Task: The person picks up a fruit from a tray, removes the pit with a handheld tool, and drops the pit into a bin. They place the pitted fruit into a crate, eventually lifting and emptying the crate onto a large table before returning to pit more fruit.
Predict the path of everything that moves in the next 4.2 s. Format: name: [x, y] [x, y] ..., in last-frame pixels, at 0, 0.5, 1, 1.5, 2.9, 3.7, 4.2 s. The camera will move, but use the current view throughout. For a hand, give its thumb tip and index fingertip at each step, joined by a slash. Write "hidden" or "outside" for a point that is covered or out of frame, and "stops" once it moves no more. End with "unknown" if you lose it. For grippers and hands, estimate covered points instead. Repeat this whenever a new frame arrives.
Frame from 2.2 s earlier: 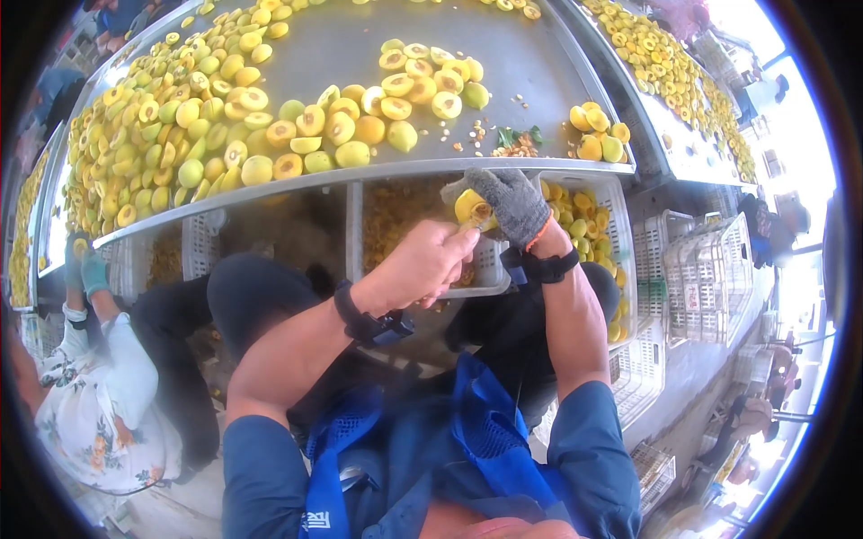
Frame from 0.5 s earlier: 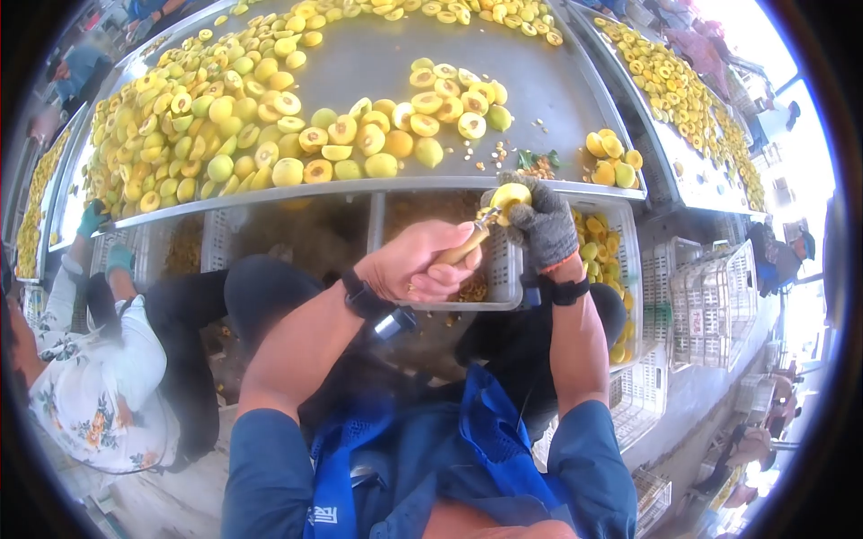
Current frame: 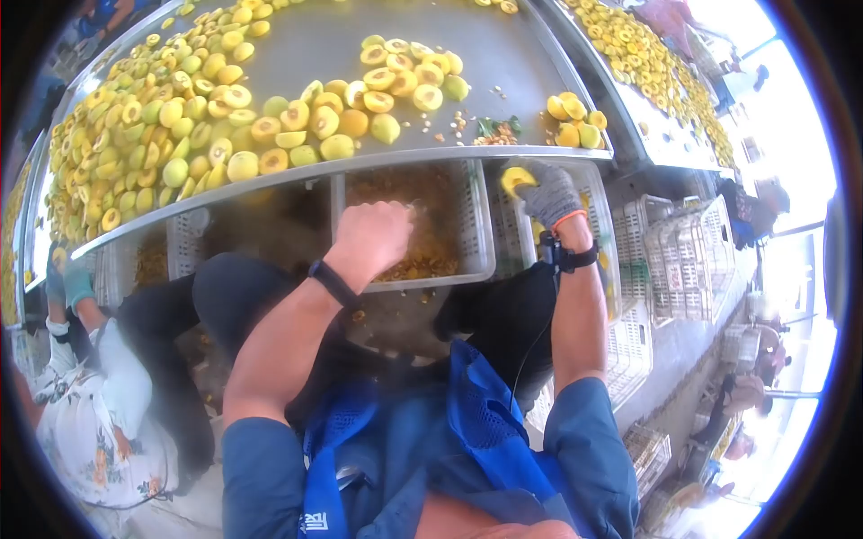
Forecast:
wooden-handled pitting tool: [411, 213] [419, 227] [391, 181] [413, 180] [442, 193] [444, 201] [443, 204]
yellow-green peach half: [384, 128] [379, 127] [413, 113] [429, 152] [459, 168] [457, 173] [456, 179]
left hand: [411, 230]/[390, 228] [410, 240]/[399, 235] [393, 190]/[384, 208] [420, 187]/[404, 207] [449, 197]/[442, 231] [448, 204]/[442, 234] [452, 210]/[442, 241]
right hand: [520, 186]/[520, 164] [394, 139]/[402, 127] [432, 108]/[412, 99] [437, 163]/[440, 130] [460, 178]/[455, 137] [460, 184]/[453, 148] [460, 188]/[451, 148]

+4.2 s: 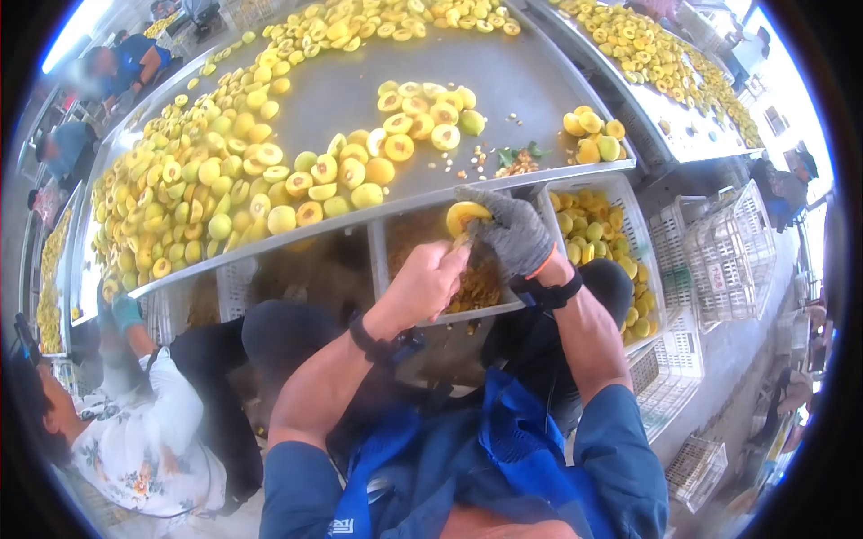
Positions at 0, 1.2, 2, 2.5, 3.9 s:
wooden-handled pitting tool: [458, 243] [438, 248] [406, 244] [405, 225] [327, 187]
yellow-green peach half: [468, 217] [529, 206] hidden hidden hidden
yellow peach half: [398, 147] [398, 147] [393, 147] [420, 208] [407, 257]
left hand: [467, 248]/[461, 277] [440, 261]/[422, 260] [402, 261]/[392, 264] [411, 235]/[393, 240] [332, 195]/[341, 214]
right hand: [475, 224]/[462, 188] [535, 208]/[534, 190] [393, 154]/[400, 143] [437, 206]/[425, 187] [397, 268]/[395, 255]

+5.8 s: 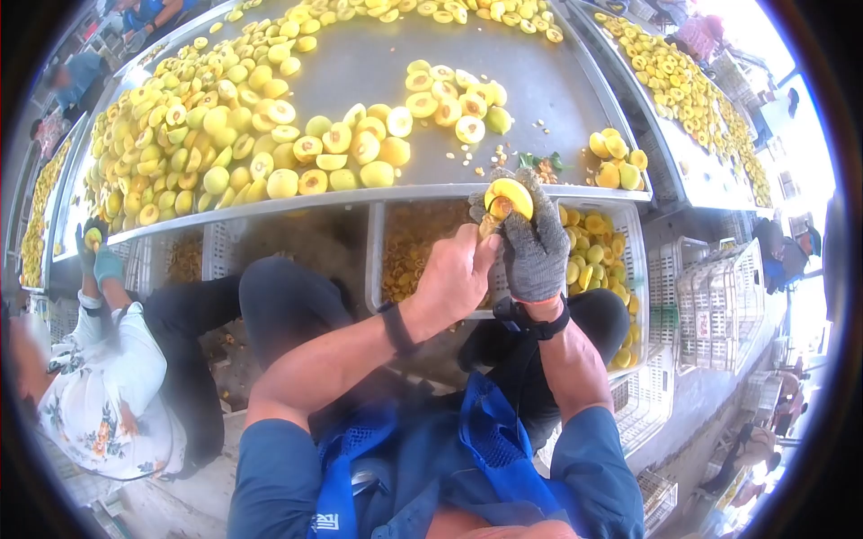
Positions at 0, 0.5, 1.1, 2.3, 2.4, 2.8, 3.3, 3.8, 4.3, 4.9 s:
wooden-handled pitting tool: [487, 229] [493, 228] [496, 228] [496, 275] [495, 280] [479, 279] [466, 279] [474, 291] [466, 245] [397, 282]
yellow peach half: [508, 199] [512, 201] [515, 198] [524, 229] [524, 234] [565, 219] hidden hidden hidden hidden
pale yellow peach half: [469, 129] [469, 129] [469, 129] [469, 129] [469, 129] [469, 129] [469, 129] [469, 129] [460, 150] [443, 165]
yellow-green peach half: [473, 105] [473, 105] [473, 105] [473, 105] [473, 105] [473, 105] [473, 105] [473, 105] [473, 105] [472, 153]
left hand: [494, 241]/[482, 247] [502, 242]/[487, 247] [503, 240]/[496, 267] [499, 257]/[494, 300] [499, 260]/[493, 304] [421, 272]/[404, 272] [465, 296]/[441, 284] [475, 305]/[456, 298] [470, 248]/[455, 259] [404, 286]/[397, 311]
right hand: [510, 215]/[523, 177] [510, 219]/[531, 184] [513, 216]/[531, 174] [516, 250]/[516, 204] [511, 247]/[511, 208] [552, 223]/[565, 191] [639, 248]/[652, 229] [489, 135]/[489, 122] [463, 156]/[463, 140] [473, 121]/[478, 115]

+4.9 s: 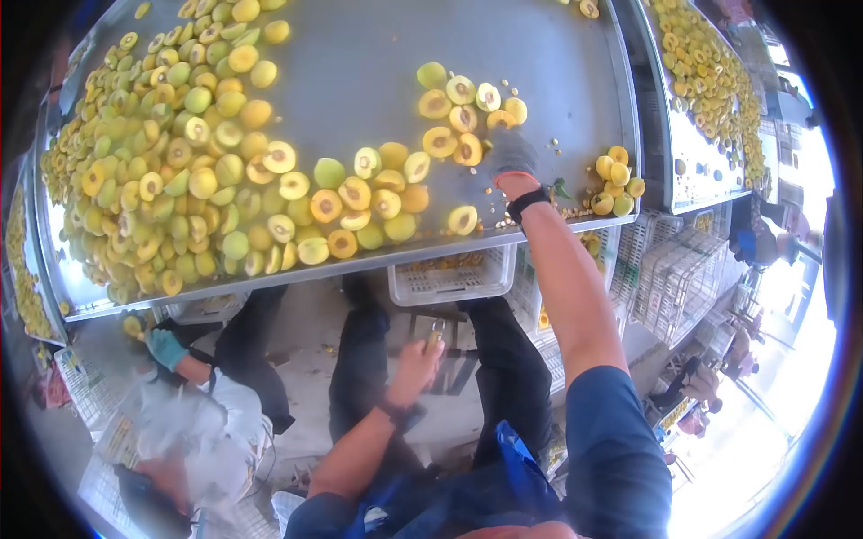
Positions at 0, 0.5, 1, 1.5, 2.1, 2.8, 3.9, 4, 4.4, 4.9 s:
wooden-handled pitting tool: [434, 338] [402, 397] hidden hidden [538, 531] [570, 515] [590, 403] [594, 394] [591, 377] [591, 372]
yellow-green peach half: [497, 253] [491, 369] [484, 437] [580, 479] [528, 500] [569, 517] [591, 413] [596, 401] [596, 376] [599, 375]
white plastic crate: hidden hidden hidden hidden [649, 411] [649, 411] [649, 411] [649, 411] [641, 384] [645, 390]
left hand: [440, 344]/[437, 359] [408, 410]/[405, 423] [474, 488]/[461, 494] [521, 505]/[505, 503] [534, 530]/[524, 534] [566, 517]/[563, 513] [589, 411]/[585, 408] [595, 400]/[591, 396] [595, 372]/[592, 370] [599, 373]/[594, 368]
right hand: [491, 151]/[496, 138] [487, 361]/[492, 344] [475, 429]/[477, 411] [575, 473]/[587, 449] [526, 493]/[530, 479] [565, 510]/[569, 499] [578, 421]/[578, 417] [597, 406]/[596, 403] [630, 363]/[627, 361] [633, 361]/[626, 358]

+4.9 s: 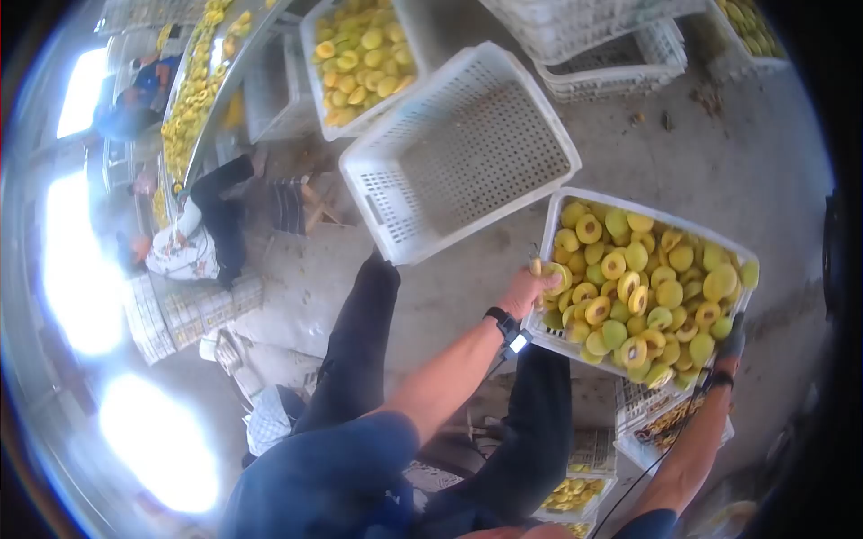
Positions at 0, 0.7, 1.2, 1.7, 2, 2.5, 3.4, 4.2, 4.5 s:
wooden-handled pitting tool: [535, 268] [270, 285] [100, 210] [139, 151] [158, 120] hidden hidden [162, 35] [177, 18]
yellow-green peach half: [554, 278] [282, 299] [99, 212] [142, 150] [161, 120] [154, 98] [144, 61] [163, 32] [179, 16]
white plastic crate: [641, 290] hidden hidden [76, 95] [103, 51] [121, 38] [121, 23] [132, 3] [138, 4]
left hand: [557, 274]/[558, 270] [275, 300]/[299, 294] [96, 209]/[103, 209] [140, 147]/[146, 148] [160, 115]/[166, 118] [171, 88]/[175, 91] [142, 64]/[147, 57] [160, 34]/[165, 30] [176, 19]/[181, 16]
right hand: [737, 314]/[725, 312] [744, 441]/[724, 396] [49, 100]/[81, 95] [194, 8]/[204, 16] outside/[221, 3] outside outside [204, 34]/[210, 43] [214, 12]/[220, 18]

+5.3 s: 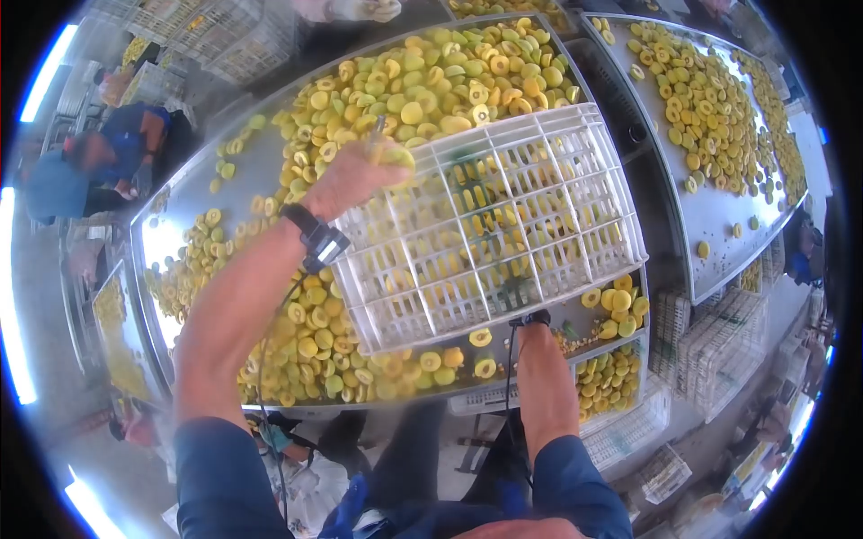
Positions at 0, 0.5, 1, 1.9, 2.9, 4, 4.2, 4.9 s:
wooden-handled pitting tool: [375, 140] [405, 310] [381, 303] [353, 292] hidden [719, 514] [661, 514] [621, 512]
yellow-green peach half: [398, 160] [426, 327] [402, 313] [378, 315] hidden [712, 516] [656, 515] [616, 516]
white plastic crate: [485, 229] [516, 365] [508, 373] [500, 384] [595, 513] [764, 400] [768, 422] [765, 405]
left hand: [409, 174]/[406, 167] [436, 344]/[437, 330] [411, 328]/[415, 315] [385, 323]/[391, 311] unknown
right hand: [536, 247]/[519, 242] [580, 386]/[562, 376] [579, 408]/[563, 395] [570, 425]/[555, 410] [635, 490]/[629, 471] [713, 461]/[713, 460] [740, 472]/[737, 472] [753, 402]/[761, 404]

